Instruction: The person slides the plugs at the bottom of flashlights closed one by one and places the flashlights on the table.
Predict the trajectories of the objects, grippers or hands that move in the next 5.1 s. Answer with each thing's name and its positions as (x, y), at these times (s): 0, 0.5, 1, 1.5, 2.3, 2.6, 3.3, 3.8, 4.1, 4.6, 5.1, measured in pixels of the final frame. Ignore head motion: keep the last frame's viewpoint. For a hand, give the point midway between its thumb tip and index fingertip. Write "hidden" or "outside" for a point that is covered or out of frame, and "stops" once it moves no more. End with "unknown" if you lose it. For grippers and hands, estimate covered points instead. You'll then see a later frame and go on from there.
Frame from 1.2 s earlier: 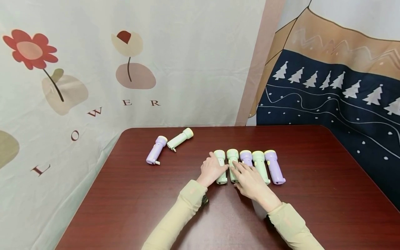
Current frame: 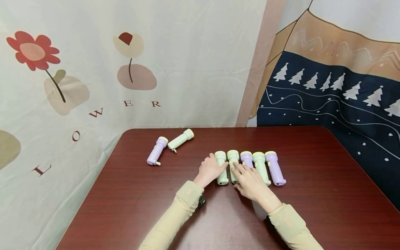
pale green flashlight: (181, 140) (181, 140) (181, 140) (181, 140) (181, 139) (181, 140) (180, 140) (183, 140) (186, 140) (191, 146) (198, 151)
left hand: (214, 160) (209, 157) (191, 140) (182, 135) (178, 138) (178, 138) (177, 139) (180, 137) (183, 137) (187, 144) (193, 147)

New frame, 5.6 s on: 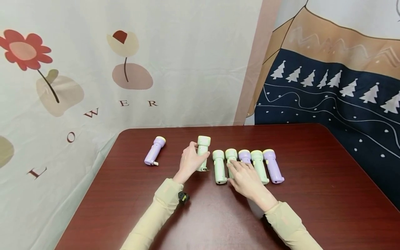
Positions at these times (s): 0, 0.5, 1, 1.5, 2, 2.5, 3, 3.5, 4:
pale green flashlight: (202, 153) (208, 155) (213, 157) stops
left hand: (198, 150) (204, 152) (208, 153) (209, 153) stops
right hand: (223, 172) (215, 171) (213, 171) (214, 171) stops

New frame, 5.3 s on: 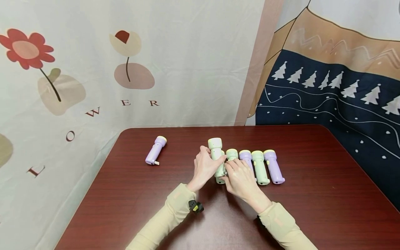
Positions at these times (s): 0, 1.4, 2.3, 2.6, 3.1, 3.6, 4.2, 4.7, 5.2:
pale green flashlight: (217, 157) (209, 161) (206, 166) stops
left hand: (213, 155) (205, 158) (202, 161) (202, 162) (202, 162) (201, 162) (189, 156) (164, 143) (154, 145)
right hand: (218, 172) (209, 179) (210, 182) stops

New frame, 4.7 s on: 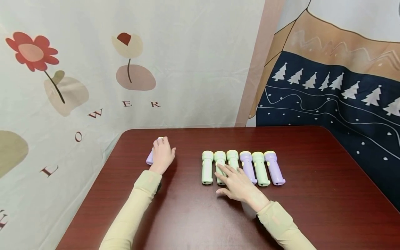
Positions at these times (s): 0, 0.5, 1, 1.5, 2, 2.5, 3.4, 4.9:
lavender flashlight: (156, 151) (157, 151) (157, 151) (157, 151) (164, 152) (173, 153) (192, 156) (207, 161)
left hand: (164, 144) (155, 145) (153, 148) (153, 150) (159, 151) (169, 152) (186, 154) (202, 159)

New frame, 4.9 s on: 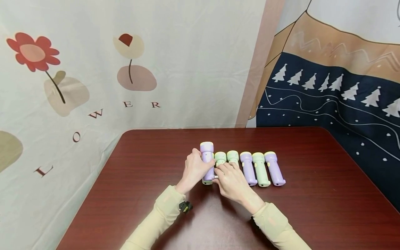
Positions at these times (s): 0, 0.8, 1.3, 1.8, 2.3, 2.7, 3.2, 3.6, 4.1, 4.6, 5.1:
lavender flashlight: (208, 161) (210, 161) (210, 161) (210, 160) (210, 160) (210, 161) (209, 163) (204, 164) (196, 163) (194, 166) (194, 166)
left hand: (202, 159) (204, 159) (203, 159) (204, 159) (204, 159) (204, 159) (204, 161) (200, 161) (192, 161) stops
right hand: (208, 175) (210, 176) (210, 176) (211, 176) (211, 176) (210, 176) (209, 179) (204, 180) (203, 183) stops

